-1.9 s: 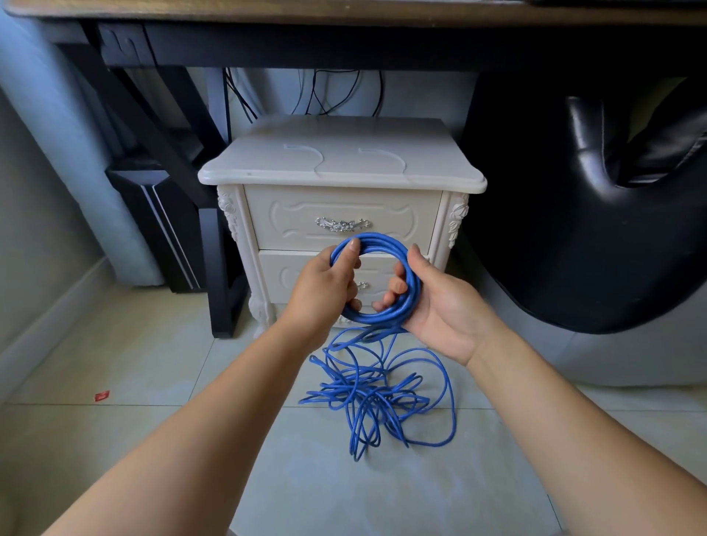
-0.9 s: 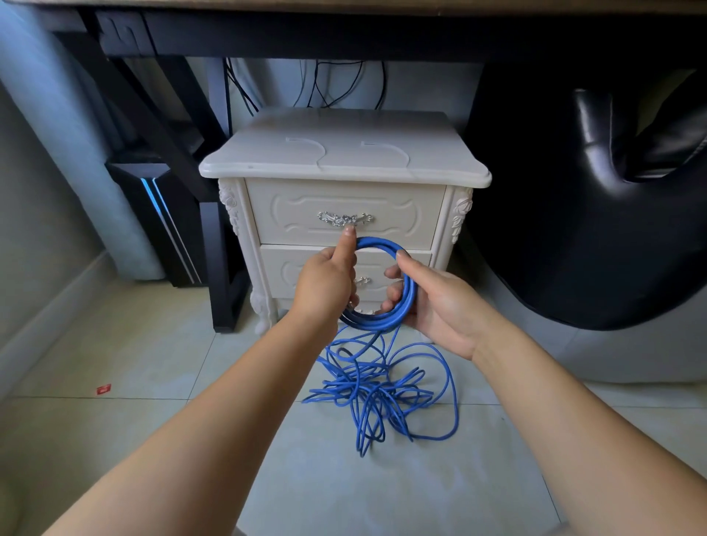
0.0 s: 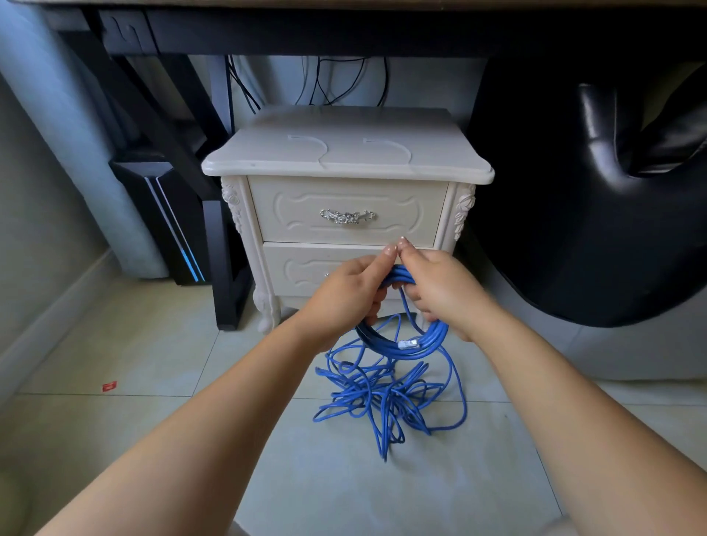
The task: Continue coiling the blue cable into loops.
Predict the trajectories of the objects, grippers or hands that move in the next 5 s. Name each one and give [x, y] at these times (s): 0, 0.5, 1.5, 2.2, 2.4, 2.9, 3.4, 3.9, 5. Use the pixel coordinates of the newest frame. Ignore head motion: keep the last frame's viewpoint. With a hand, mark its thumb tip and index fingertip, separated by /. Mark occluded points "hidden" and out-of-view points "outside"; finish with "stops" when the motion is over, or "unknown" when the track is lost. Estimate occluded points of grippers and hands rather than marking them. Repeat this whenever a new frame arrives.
blue network cable: [394, 349] [385, 313] [385, 327] [390, 317] [389, 340] [387, 341] [382, 311] [394, 346] [392, 307]
left hand: [395, 245]/[394, 285] [345, 222]/[350, 258] [362, 227]/[364, 263] [368, 235]/[378, 261] [389, 242]/[395, 276] [385, 236]/[381, 278] [341, 227]/[355, 263] [398, 244]/[399, 288] [348, 221]/[359, 260]
right hand: [396, 236]/[392, 276] [414, 240]/[407, 264] [405, 243]/[386, 271] [418, 233]/[405, 259] [409, 230]/[397, 279] [412, 228]/[394, 249] [402, 247]/[397, 262] [396, 241]/[399, 287] [397, 245]/[401, 260]

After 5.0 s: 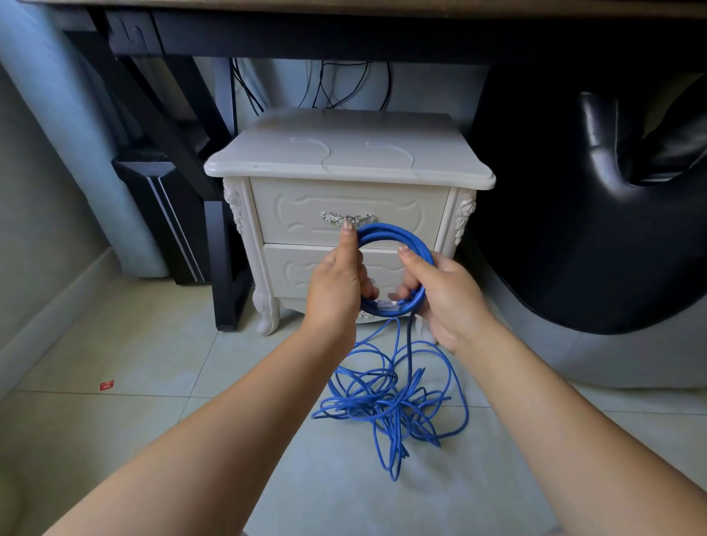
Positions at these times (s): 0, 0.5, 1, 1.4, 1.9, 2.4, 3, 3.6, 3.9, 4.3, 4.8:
blue network cable: [392, 311] [389, 332] [382, 343] [376, 323] [371, 308] [372, 315] [380, 319] [379, 320] [380, 322] [383, 318] [389, 346]
left hand: [350, 224]/[360, 263] [389, 243]/[379, 278] [406, 266]/[378, 284] [373, 230]/[361, 264] [321, 220]/[344, 256] [334, 236]/[354, 267] [348, 237]/[369, 270] [341, 244]/[363, 276] [339, 242]/[363, 273] [344, 236]/[362, 258] [371, 237]/[374, 285]
right hand: [397, 249]/[402, 264] [386, 262]/[393, 271] [379, 275]/[396, 279] [384, 258]/[380, 270] [378, 283]/[377, 273] [379, 283]/[366, 272] [379, 279]/[373, 271] [389, 298]/[378, 279] [376, 282]/[371, 273] [389, 278]/[384, 273] [403, 293]/[389, 269]

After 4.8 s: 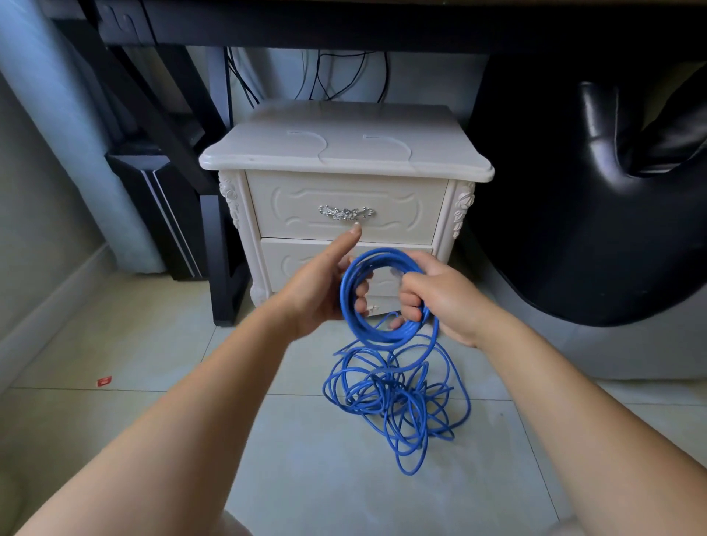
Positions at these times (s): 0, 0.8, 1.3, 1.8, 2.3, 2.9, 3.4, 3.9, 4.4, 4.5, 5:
blue network cable: [387, 339] [380, 336] [394, 345] [383, 330] [382, 316] [399, 315] [391, 308] [397, 309] [393, 332] [393, 329] [391, 302]
left hand: [368, 229]/[372, 278] [385, 250]/[373, 273] [397, 245]/[391, 284] [373, 236]/[356, 270] [370, 233]/[363, 258] [400, 250]/[391, 269] [398, 229]/[374, 259] [389, 228]/[383, 265] [411, 259]/[371, 279] [404, 248]/[368, 273] [364, 210]/[366, 253]
right hand: [401, 287]/[386, 262] [376, 277]/[380, 285] [423, 231]/[407, 288] [396, 278]/[387, 274] [387, 268]/[388, 269] [412, 254]/[411, 264] [385, 261]/[390, 264] [407, 259]/[416, 265] [393, 273]/[403, 280] [386, 271]/[392, 273] [396, 252]/[408, 252]

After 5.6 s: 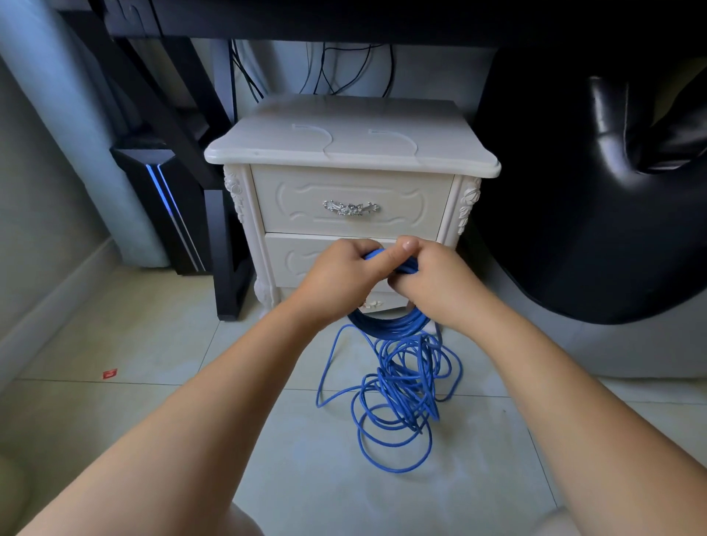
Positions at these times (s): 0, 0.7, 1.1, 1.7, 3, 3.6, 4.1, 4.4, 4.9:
blue network cable: [391, 329] [395, 292] [379, 293] [384, 290] [394, 295] [396, 311] [391, 283] [390, 284] [389, 319]
left hand: [414, 240]/[378, 279] [380, 187]/[367, 236] [374, 191]/[353, 240] [351, 188]/[359, 231] [363, 196]/[365, 240] [429, 245]/[385, 253] [369, 186]/[366, 230] [346, 188]/[357, 229] [421, 249]/[377, 267]
right hand: [391, 273]/[382, 267] [394, 265]/[410, 255] [383, 254]/[401, 243] [381, 250]/[385, 261] [397, 241]/[407, 246] [406, 248]/[411, 257] [384, 250]/[394, 260] [386, 249]/[407, 257] [397, 271]/[405, 270]

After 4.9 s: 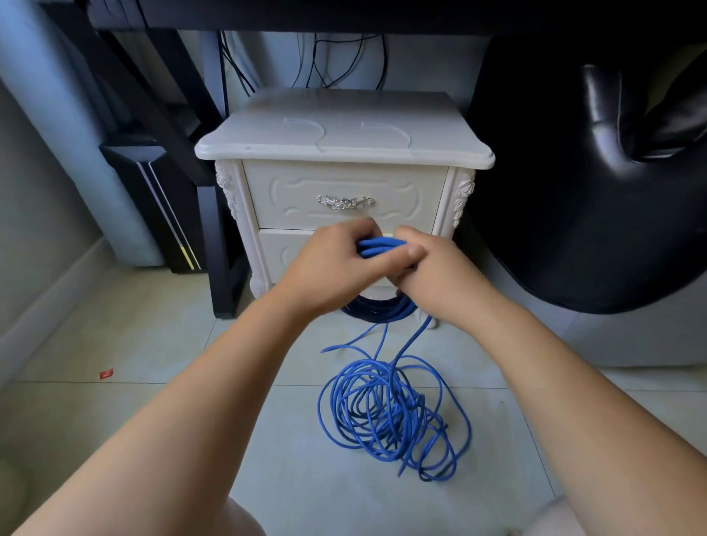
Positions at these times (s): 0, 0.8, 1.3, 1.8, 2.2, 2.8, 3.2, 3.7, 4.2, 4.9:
blue network cable: [383, 313] [391, 278] [397, 303] [402, 301] [400, 280] [437, 251] [439, 275] [405, 310] [390, 339] [362, 306]
left hand: [414, 241]/[371, 261] [355, 178]/[357, 226] [431, 265]/[405, 213] [400, 221]/[389, 220] [380, 191]/[384, 204] [410, 354]/[412, 328] [393, 264]/[377, 261] [396, 236]/[397, 258] [404, 264]/[387, 274] [384, 239]/[375, 233]
right hand: [391, 264]/[399, 263] [397, 239]/[399, 251] [410, 248]/[424, 266] [398, 245]/[404, 246] [410, 226]/[415, 225] [459, 213]/[460, 211] [483, 212]/[485, 214] [431, 262]/[428, 258] [368, 294]/[377, 272] [357, 289]/[364, 258]

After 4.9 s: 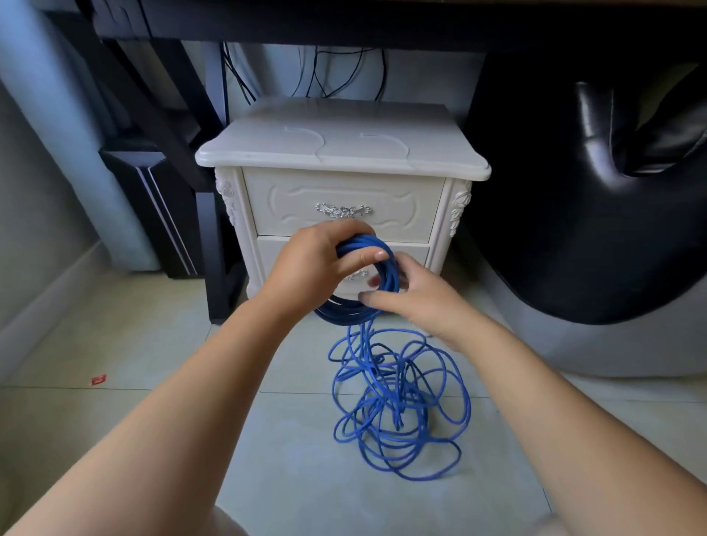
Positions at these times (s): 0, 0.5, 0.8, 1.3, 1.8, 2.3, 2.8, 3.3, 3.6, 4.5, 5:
blue network cable: [359, 315] [373, 303] [386, 302] [383, 315] [370, 289] [390, 292] [383, 313] [375, 287] [381, 288] [375, 320] [361, 283]
left hand: [382, 249]/[373, 242] [375, 220]/[370, 215] [380, 232]/[376, 228] [415, 258]/[372, 259] [342, 182]/[333, 228] [351, 201]/[366, 239] [404, 253]/[365, 259] [360, 200]/[350, 227] [354, 197]/[356, 238] [395, 229]/[372, 252] [329, 179]/[339, 221]
right hand: [355, 298]/[362, 266] [370, 252]/[372, 257] [394, 247]/[393, 248] [387, 260]/[404, 269] [366, 268]/[369, 266] [402, 236]/[392, 266] [398, 242]/[404, 257] [368, 257]/[377, 258] [385, 231]/[399, 243] [369, 259]/[356, 255] [362, 271]/[374, 261]

